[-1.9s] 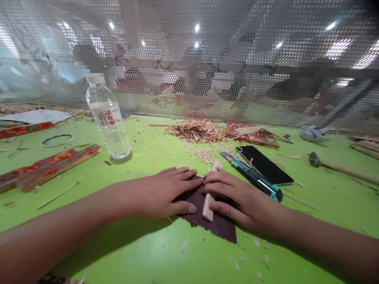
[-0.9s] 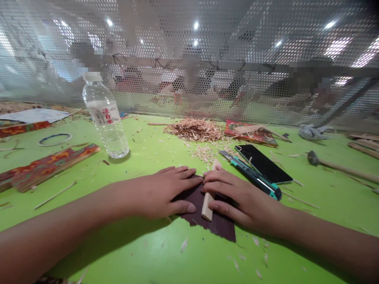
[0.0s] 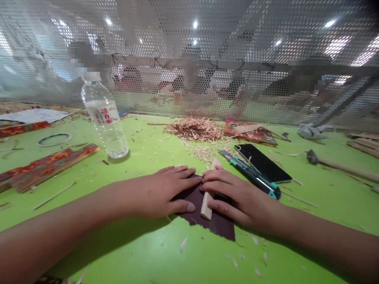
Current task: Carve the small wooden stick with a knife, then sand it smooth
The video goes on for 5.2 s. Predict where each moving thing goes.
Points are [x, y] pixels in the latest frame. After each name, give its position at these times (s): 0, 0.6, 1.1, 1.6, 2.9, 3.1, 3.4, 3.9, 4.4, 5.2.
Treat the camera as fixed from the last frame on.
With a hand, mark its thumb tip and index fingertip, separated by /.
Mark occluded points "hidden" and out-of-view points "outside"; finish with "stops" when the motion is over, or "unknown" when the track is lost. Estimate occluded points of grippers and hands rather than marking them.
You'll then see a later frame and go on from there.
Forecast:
small flat wooden stick: [209, 197] [210, 197] [210, 196] [210, 194] [213, 196] [212, 195] [211, 193] [210, 193] [210, 193] [212, 188]
right hand: [209, 204]/[200, 194] [210, 204]/[200, 195] [209, 200]/[203, 193] [210, 197]/[204, 189] [207, 214]/[211, 191] [206, 210]/[209, 190] [207, 201]/[210, 190] [207, 201]/[209, 190] [208, 201]/[208, 189] [209, 194]/[212, 185]

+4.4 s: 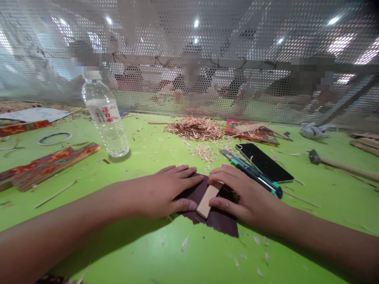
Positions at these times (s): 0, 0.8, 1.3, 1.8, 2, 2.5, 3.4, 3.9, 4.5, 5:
small flat wooden stick: [211, 192] [213, 187] [213, 189] [215, 186] stops
right hand: [209, 201]/[209, 188] [210, 193]/[213, 185] [210, 195]/[213, 187] [210, 191]/[215, 184] [210, 191]/[215, 183] [210, 189]/[216, 183] [210, 188]/[214, 184] [211, 189]/[213, 186] stops

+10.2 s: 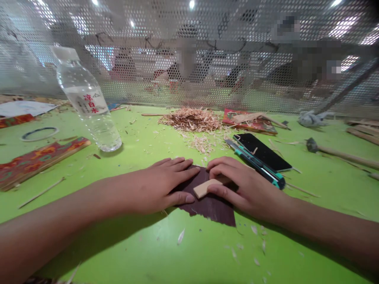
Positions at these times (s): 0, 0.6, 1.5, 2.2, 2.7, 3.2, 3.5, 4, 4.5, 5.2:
right hand: [208, 186]/[212, 184] [208, 181]/[217, 183] [208, 181]/[220, 181] [210, 179]/[215, 177] [210, 180]/[213, 178] stops

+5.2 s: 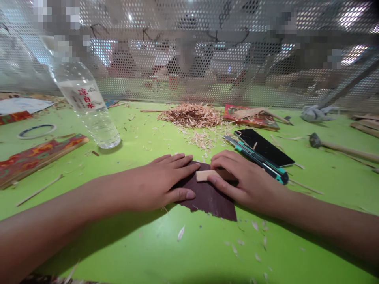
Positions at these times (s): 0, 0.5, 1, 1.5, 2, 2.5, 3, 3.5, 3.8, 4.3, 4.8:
small flat wooden stick: [215, 174] [214, 175] [213, 177] [213, 184] [218, 173] stops
right hand: [211, 178]/[211, 175] [210, 177]/[209, 174] [209, 178]/[210, 177] [208, 185]/[211, 184] [208, 173]/[217, 174] [209, 174]/[216, 175] stops

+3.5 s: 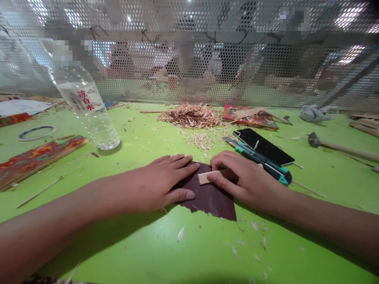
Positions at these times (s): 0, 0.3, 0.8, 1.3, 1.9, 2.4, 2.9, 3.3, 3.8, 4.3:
small flat wooden stick: [216, 174] [216, 174] [216, 174] [216, 174] [215, 179] [214, 182] [215, 178] [213, 183] [214, 180] [213, 183]
right hand: [209, 174]/[214, 175] [210, 175]/[214, 176] [210, 175]/[214, 175] [211, 176]/[213, 175] [208, 181]/[213, 180] [207, 182]/[213, 180] [207, 182]/[214, 181] [207, 186]/[213, 183] stops

